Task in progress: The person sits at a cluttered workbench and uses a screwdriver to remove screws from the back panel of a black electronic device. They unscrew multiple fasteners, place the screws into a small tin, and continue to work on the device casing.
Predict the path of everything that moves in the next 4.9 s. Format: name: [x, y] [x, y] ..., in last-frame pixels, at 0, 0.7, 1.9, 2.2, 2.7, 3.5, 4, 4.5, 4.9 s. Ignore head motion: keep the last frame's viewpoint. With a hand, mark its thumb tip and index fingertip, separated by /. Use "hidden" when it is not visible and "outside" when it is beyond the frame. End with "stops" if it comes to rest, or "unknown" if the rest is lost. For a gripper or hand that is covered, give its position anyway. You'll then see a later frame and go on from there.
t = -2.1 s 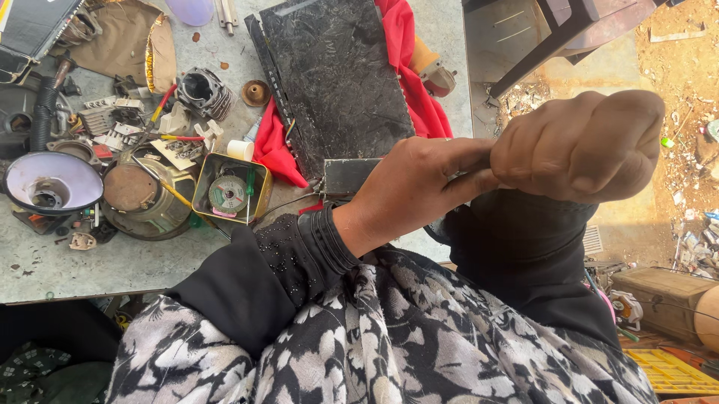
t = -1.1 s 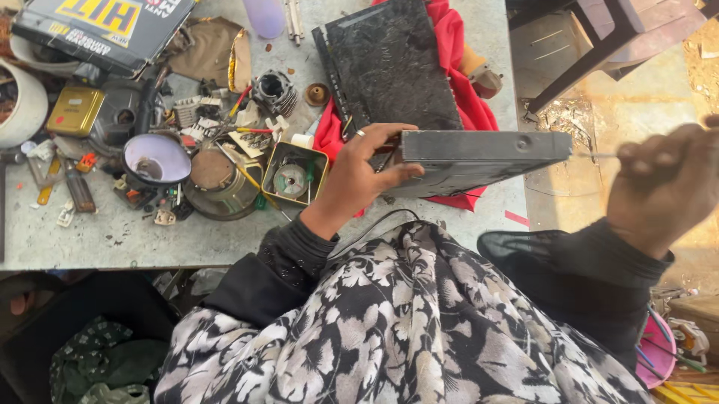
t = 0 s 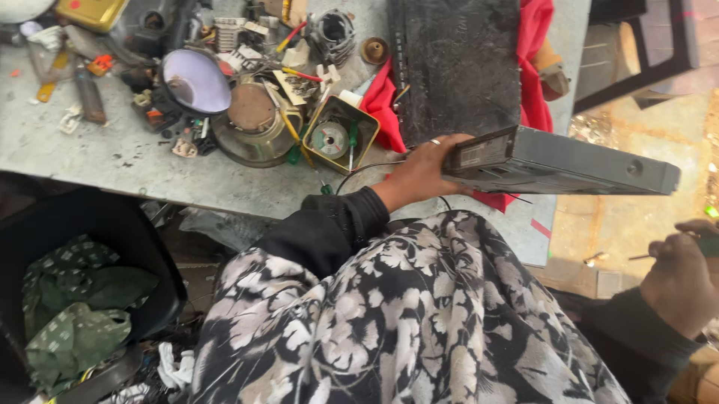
silver and black DVD player: [556, 165] [466, 164] [440, 177] [441, 177] [443, 176] [425, 190] [428, 190] [434, 183] [430, 189]
small green screwdriver with yellow collar: [688, 249] [622, 192] [604, 120] [602, 125] [607, 125] hidden hidden hidden [581, 135]
left hand: [471, 189]/[473, 137] [478, 182]/[487, 136] [539, 159]/[550, 135] [542, 160]/[551, 136] [545, 161]/[555, 137] [558, 149]/[562, 135] [566, 142]/[563, 131] [565, 147]/[562, 135] [565, 146]/[572, 125]
right hand: [674, 253]/[671, 250] [621, 185]/[638, 170] [697, 68]/[658, 91] [691, 70]/[655, 93] [692, 68]/[658, 93] [631, 121]/[604, 133] [639, 107]/[615, 126] [608, 92]/[598, 119] [628, 70]/[602, 103]

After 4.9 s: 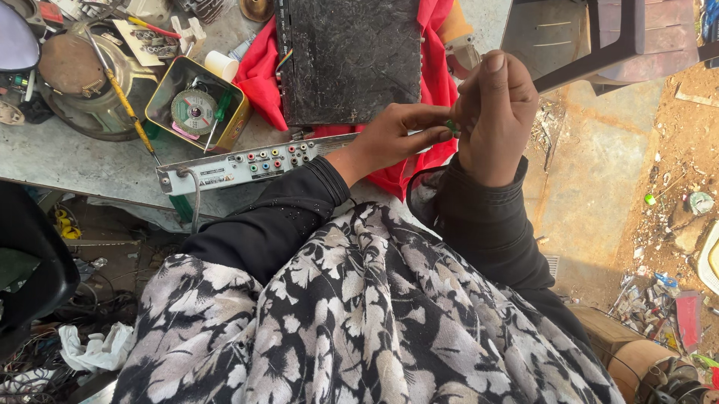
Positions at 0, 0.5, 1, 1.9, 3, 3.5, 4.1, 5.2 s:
silver and black DVD player: [298, 158] [297, 159] [294, 162] [293, 154] [298, 128] [316, 114] [260, 93] [240, 47]
small green screwdriver with yellow collar: [452, 126] [454, 126] hidden hidden [478, 131] [461, 113] [289, 17] outside
long screwdriver with yellow shaft and green handle: [135, 120] [135, 120] [135, 120] [135, 120] [135, 120] [135, 120] [135, 120] outside
left hand: [447, 137]/[460, 117] [448, 134]/[459, 115] [452, 138]/[464, 117] [455, 140]/[465, 117] [430, 127]/[438, 80] [339, 144]/[340, 107] [8, 22]/outside outside
right hand: [502, 60]/[477, 94] [490, 76]/[479, 67] [508, 86]/[494, 85] [512, 94]/[500, 98] [507, 113]/[519, 110] [476, 134]/[471, 121] [300, 28]/[302, 25] outside

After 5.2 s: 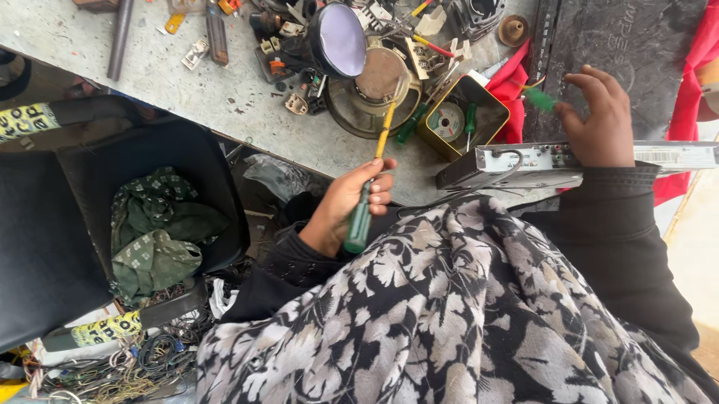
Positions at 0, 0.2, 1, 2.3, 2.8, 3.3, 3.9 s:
silver and black DVD player: [595, 160] [590, 166] [586, 183] [601, 229] [648, 240] [650, 225] [602, 206]
long screwdriver with yellow shaft and green handle: [380, 150] [394, 159] [451, 75] [549, 186] stops
green screwdriver with bare steel shaft: [413, 121] [413, 121] hidden outside outside outside outside
left hand: [379, 159]/[393, 165] [372, 183]/[388, 193] [411, 120]/[419, 95] [559, 251]/[594, 206] [578, 253]/[614, 200] [574, 221]/[589, 201] [628, 224]/[682, 190]
right hand: [563, 110]/[572, 89] [554, 115]/[563, 96] [567, 134]/[568, 124] outside outside outside outside

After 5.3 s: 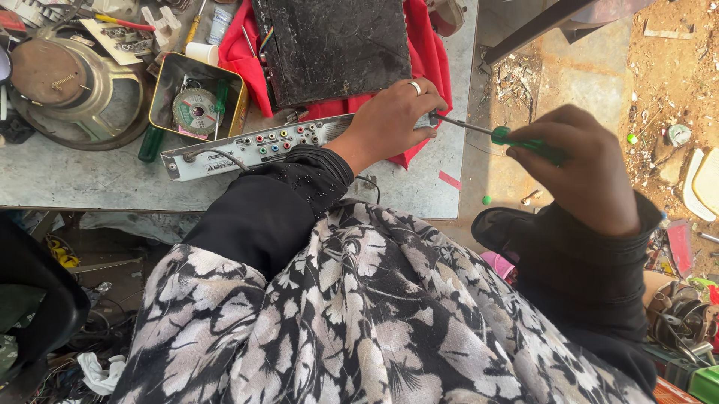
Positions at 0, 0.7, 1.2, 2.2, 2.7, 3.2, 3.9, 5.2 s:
silver and black DVD player: [301, 139] [298, 149] [302, 160] [295, 150] [291, 151] [291, 147] [290, 144] [284, 147]
green screwdriver with bare steel shaft: [502, 136] [456, 101] [461, 118] [482, 128] [482, 127] [480, 126] [479, 128] [463, 138]
left hand: [434, 135]/[443, 109] [441, 121]/[450, 105] [447, 144]/[455, 131] [446, 142]/[456, 129] [449, 141]/[459, 127] [448, 141]/[458, 127] [451, 140]/[455, 129] [438, 141]/[437, 129]
right hand: [511, 153]/[512, 134] [460, 53]/[469, 44] [513, 12]/[483, 53] [596, 87]/[554, 96] [601, 93]/[558, 94] [593, 93]/[552, 95] [597, 106]/[556, 100] [530, 62]/[504, 60]

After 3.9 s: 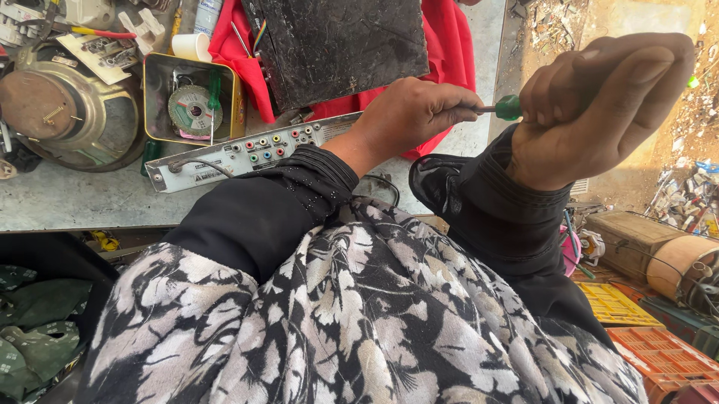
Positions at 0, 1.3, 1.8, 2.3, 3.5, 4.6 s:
silver and black DVD player: [294, 141] [289, 145] [298, 157] [278, 165] [276, 150] [322, 135]
green screwdriver with bare steel shaft: [508, 108] [487, 125] [496, 119] hidden [541, 127] [440, 110]
left hand: [475, 119]/[480, 105] [459, 122]/[458, 107] [455, 116]/[452, 102] [426, 112]/[430, 101] [431, 106]/[436, 91] [448, 107]/[449, 92]
right hand: [673, 67]/[610, 63] [574, 19]/[538, 19] [496, 117]/[504, 75] [471, 155]/[490, 99] [512, 135]/[553, 103] [413, 117]/[432, 73]

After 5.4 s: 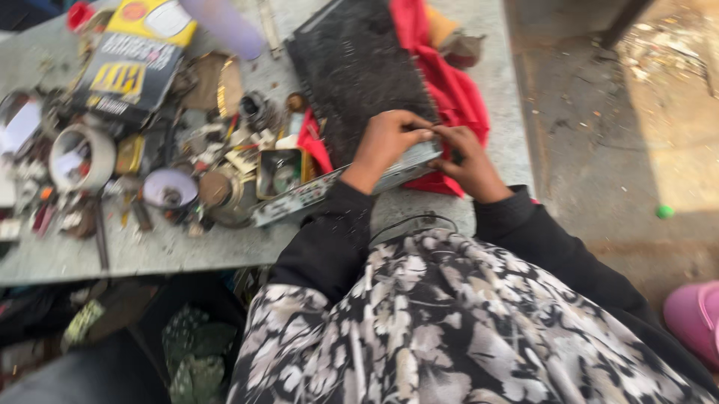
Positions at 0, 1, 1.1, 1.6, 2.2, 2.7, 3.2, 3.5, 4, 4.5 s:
silver and black DVD player: [343, 186] [391, 185] [386, 185] [308, 188] [314, 187] [315, 185] [311, 186] [309, 186] [305, 189] [303, 187]
green screwdriver with bare steel shaft: hidden [487, 190] [479, 192] [469, 178] [296, 176] [317, 173] [320, 170] [307, 177] [281, 161] [281, 157]
left hand: [431, 132]/[430, 121] [221, 187]/[218, 180] [220, 182]/[216, 174] [291, 217]/[289, 178] [313, 208]/[303, 172] [311, 207]/[303, 174] [309, 208]/[301, 175] [318, 208]/[307, 163] [321, 191]/[315, 153] [319, 190]/[314, 153]
right hand: [433, 165]/[436, 125] [464, 174]/[469, 142] [455, 176]/[460, 143] [474, 149]/[475, 129] [315, 129]/[319, 135] [334, 122]/[337, 128] [337, 117]/[340, 120] [322, 136]/[329, 137] [291, 116]/[300, 118] [287, 109]/[295, 113]

